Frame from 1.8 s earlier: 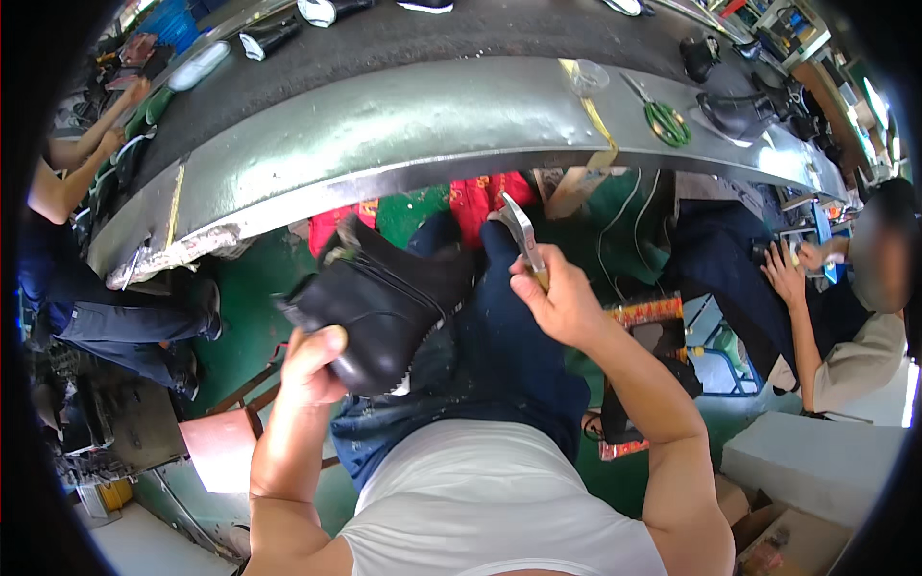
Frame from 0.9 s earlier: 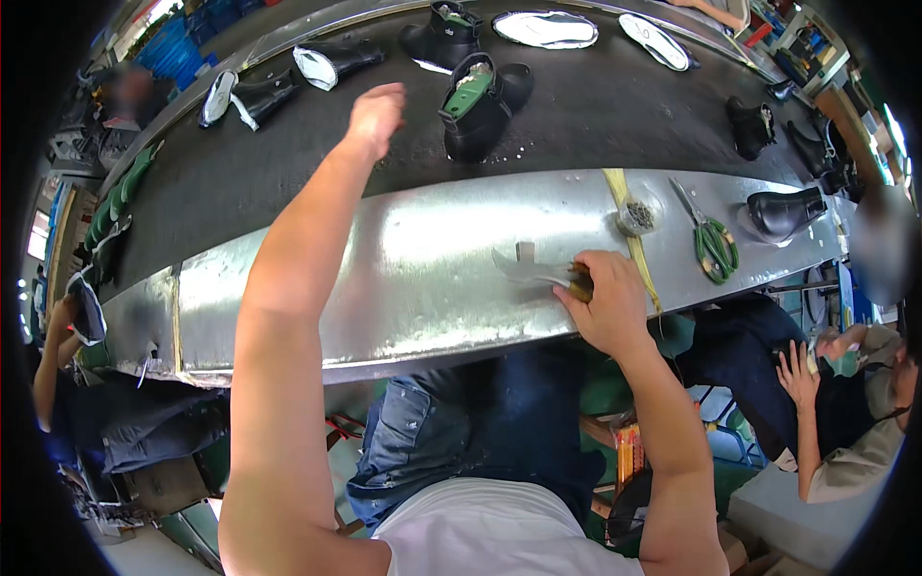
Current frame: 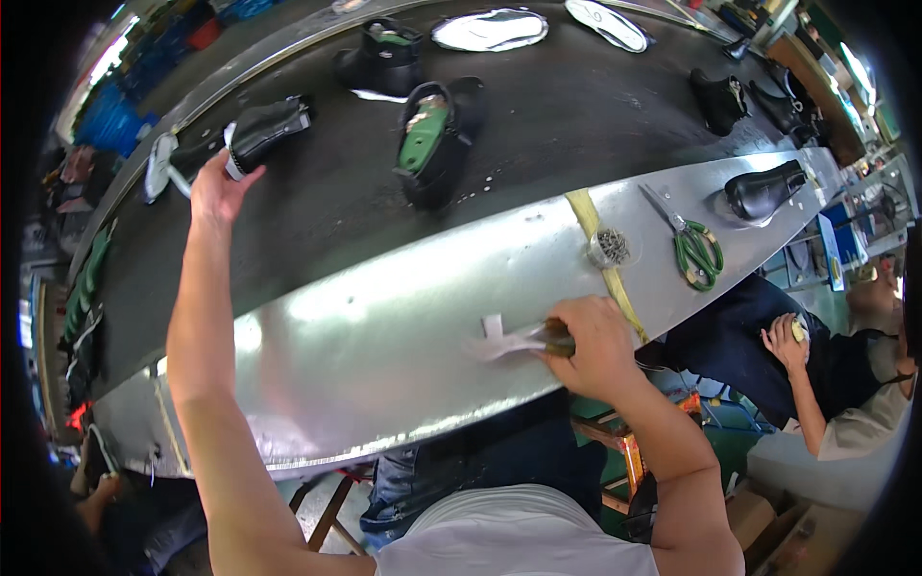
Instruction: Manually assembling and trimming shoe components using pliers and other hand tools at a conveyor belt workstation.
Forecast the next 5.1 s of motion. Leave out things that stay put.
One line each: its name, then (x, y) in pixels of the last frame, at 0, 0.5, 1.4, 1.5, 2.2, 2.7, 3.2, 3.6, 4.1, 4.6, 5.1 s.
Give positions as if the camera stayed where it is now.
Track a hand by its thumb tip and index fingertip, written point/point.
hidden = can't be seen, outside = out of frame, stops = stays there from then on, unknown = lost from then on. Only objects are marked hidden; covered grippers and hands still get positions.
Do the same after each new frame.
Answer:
metal lasting pliers: (519, 340) (516, 304) (563, 460) (557, 476) (542, 516) (520, 482) (530, 464) (538, 447) (545, 498) (539, 508) (532, 501)
black ankle boot on last: (265, 132) (335, 348) (511, 498) (510, 499) (512, 539) (497, 517) (514, 548) (511, 525) (510, 500) stops
left hand: (222, 148)/(231, 145) (316, 402)/(262, 301) (511, 505)/(466, 465) (511, 465)/(480, 427) (494, 508)/(484, 463) (477, 476)/(475, 446) (511, 554)/(494, 513) (508, 516)/(483, 474) (500, 509)/(484, 469) (514, 515)/(479, 476) (473, 494)/(468, 470)
right hand: (546, 350)/(554, 320) (536, 322)/(552, 291) (561, 490)/(559, 478) (559, 503)/(556, 492) (552, 540)/(538, 530) (528, 499)/(532, 489) (526, 497)/(519, 486) (527, 476)/(520, 471) (567, 521)/(567, 507) (585, 521)/(582, 515) (543, 515)/(548, 504)

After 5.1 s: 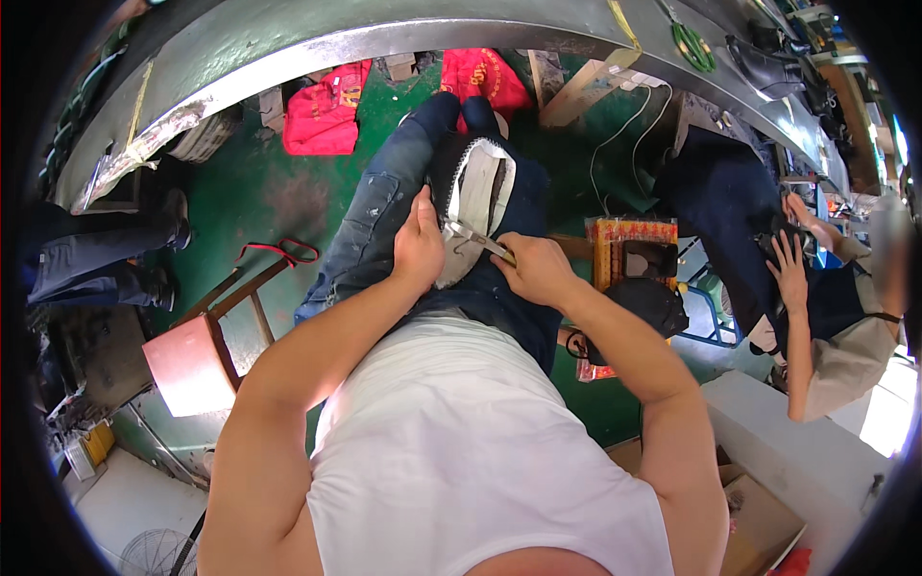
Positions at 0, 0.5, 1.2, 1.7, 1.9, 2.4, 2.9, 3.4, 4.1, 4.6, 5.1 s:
metal lasting pliers: (484, 242) (499, 226) (528, 204) (496, 184) (494, 188) (493, 237) (547, 235) (548, 238) (510, 249) (514, 227) (518, 248)
black ankle boot on last: (468, 206) (472, 199) (477, 206) (475, 208) (474, 209) (473, 206) (468, 194) (451, 160) (475, 217) (492, 215) (492, 214)
left hand: (422, 196)/(422, 188) (443, 203)/(431, 178) (462, 228)/(475, 189) unknown
right hand: (492, 265)/(502, 255) (518, 246)/(527, 227) (538, 234)/(544, 231) (506, 208)/(515, 226) (506, 211)/(511, 231) (492, 244)/(509, 253) (544, 246)/(525, 252) (535, 266)/(529, 254) (522, 283)/(516, 282) (521, 258)/(509, 262) (542, 287)/(541, 245)

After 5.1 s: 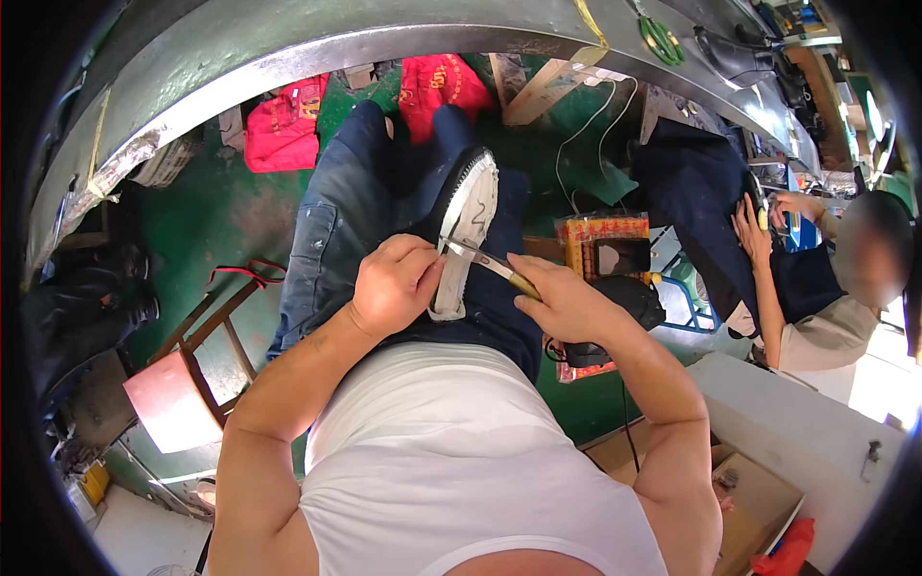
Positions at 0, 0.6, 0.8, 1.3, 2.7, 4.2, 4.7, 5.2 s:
metal lasting pliers: (490, 262) (472, 248) (464, 258) (483, 216) (472, 184) (495, 180) (509, 231) (477, 251)
black ankle boot on last: (461, 230) (447, 224) (448, 217) (451, 221) (454, 221) (455, 228) (422, 171) (416, 27)
left hand: (439, 260)/(436, 253) (421, 224)/(416, 199) (441, 231)/(421, 183) (440, 235)/(417, 184) (441, 232)/(419, 179) (463, 221)/(442, 190) (386, 141)/(411, 135) (341, 28)/(439, 28)
right hand: (517, 300)/(513, 257) (485, 276)/(495, 269) (462, 291)/(468, 283) (498, 252)/(504, 252) (484, 202)/(494, 230) (505, 204)/(494, 224) (508, 229)/(500, 253) (483, 271)/(501, 269)

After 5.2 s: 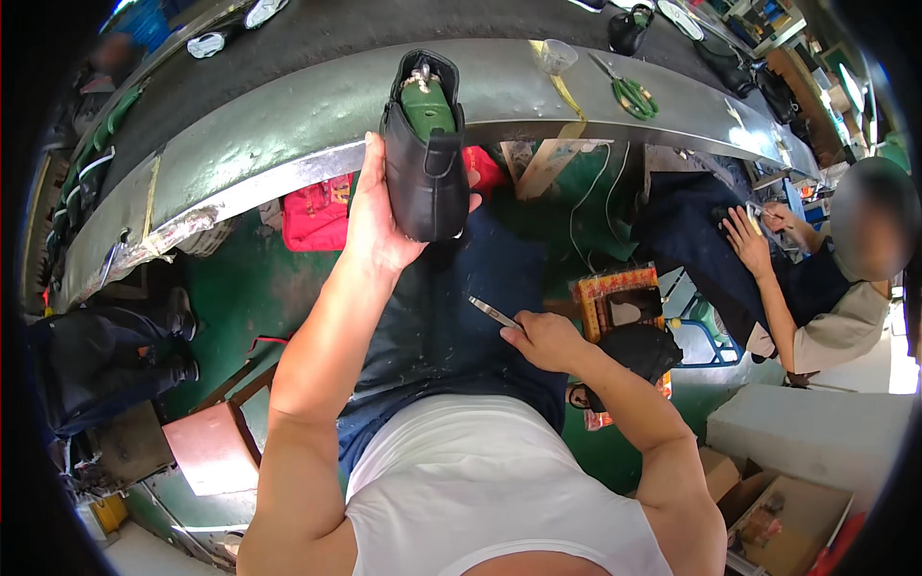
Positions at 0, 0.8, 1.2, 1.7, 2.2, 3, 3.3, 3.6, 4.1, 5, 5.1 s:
metal lasting pliers: (498, 315) (467, 170) (491, 111) (469, 112) (494, 110) (494, 90) (524, 218) (521, 262) (494, 290) (449, 291) (450, 294)
black ankle boot on last: (425, 147) outside outside outside outside outside outside hidden hidden hidden hidden
black ankle boot on last: hidden outside outside outside outside (370, 88) (403, 206) (448, 298) (440, 292) (422, 309) (421, 308)
left hand: (369, 136)/(444, 132) outside/(441, 7) outside outside outside/(356, 0) (364, 112)/(331, 95) (345, 248)/(382, 219) (440, 265)/(422, 238) (455, 223)/(455, 218) (405, 273)/(406, 242) (407, 273)/(408, 242)
right hand: (505, 332)/(521, 330) (483, 188)/(508, 169) (494, 121)/(513, 95) (487, 125)/(501, 96) (494, 118)/(515, 93) (502, 106)/(522, 94) (534, 211)/(510, 237) (522, 251)/(506, 271) (488, 313)/(484, 320) (457, 320)/(462, 314) (458, 319)/(463, 308)

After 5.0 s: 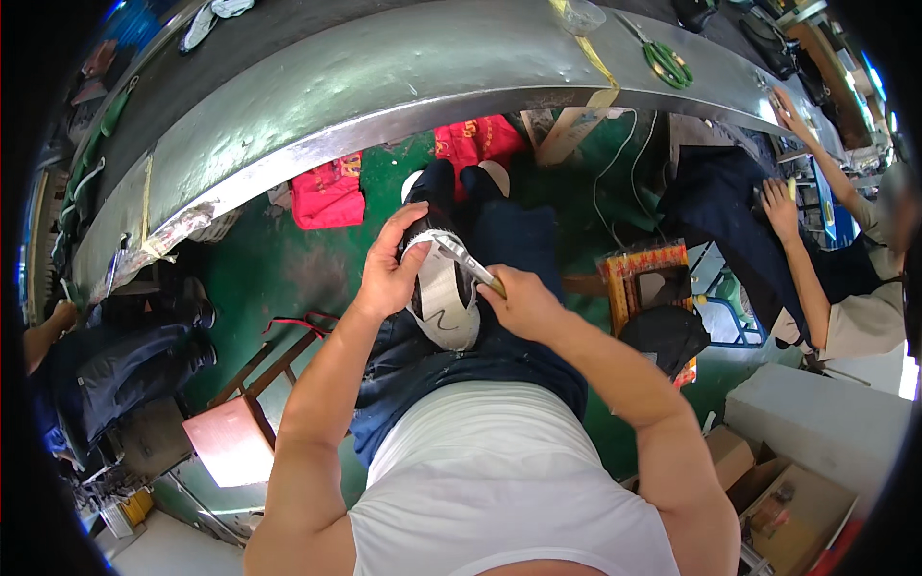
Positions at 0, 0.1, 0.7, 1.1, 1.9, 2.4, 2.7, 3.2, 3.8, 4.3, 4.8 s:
metal lasting pliers: (471, 264) (473, 266) (496, 253) (531, 254) (556, 251) (540, 238) (554, 279) (519, 284) (522, 303) (537, 291) (530, 291)
black ankle boot on last: (442, 284) (441, 283) (449, 286) (470, 275) (479, 271) (484, 271) (486, 265) (502, 271) (497, 274) (510, 275) (502, 275)
left hand: (424, 245)/(424, 213) (426, 245)/(427, 212) (439, 244)/(437, 211) (468, 323)/(434, 264) (508, 209)/(499, 193) (521, 207)/(495, 200) (468, 286)/(451, 249) (471, 274)/(471, 263) (472, 296)/(466, 291) (487, 298)/(479, 300) (477, 276)/(471, 247)
right hand: (480, 295)/(485, 287) (481, 294)/(486, 281) (506, 301)/(501, 294) (531, 277)/(522, 283) (528, 294)/(544, 279) (522, 266)/(522, 260) (554, 300)/(548, 295) (529, 322)/(531, 317) (551, 332)/(547, 301) (572, 323)/(577, 314) (571, 312)/(579, 294)

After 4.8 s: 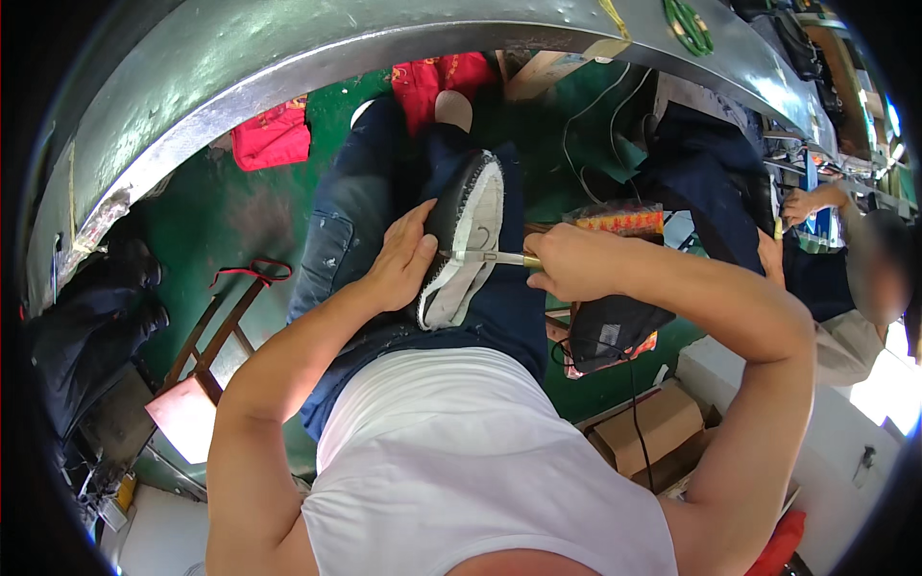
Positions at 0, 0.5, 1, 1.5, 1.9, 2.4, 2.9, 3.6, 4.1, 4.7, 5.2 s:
metal lasting pliers: (493, 258) (495, 260) (543, 279) (498, 296) (504, 273) (494, 292) (557, 336) (528, 295) (488, 267) (499, 265) (494, 255)
black ankle boot on last: (461, 240) (458, 233) (427, 236) (418, 226) (422, 227) (418, 235) (411, 224) (437, 231) (450, 251) (460, 246) (455, 235)
dark patterned strap: hidden hidden hidden hidden hidden (453, 273) (485, 277) hidden hidden hidden hidden
left hand: (433, 239)/(427, 201) (453, 216)/(439, 195) (344, 143)/(403, 145) (393, 166)/(414, 176) (408, 172)/(417, 181) (427, 174)/(385, 177) (412, 155)/(375, 162) (419, 237)/(418, 197) (420, 264)/(415, 249) (423, 247)/(424, 217) (443, 270)/(418, 195)
right hand: (537, 288)/(547, 266) (517, 280)/(524, 260) (538, 318)/(532, 304) (529, 325)/(531, 286) (543, 298)/(545, 262) (517, 331)/(532, 318) (581, 383)/(582, 364) (532, 340)/(525, 332) (503, 313)/(508, 293) (533, 304)/(549, 292) (512, 261)/(507, 243)

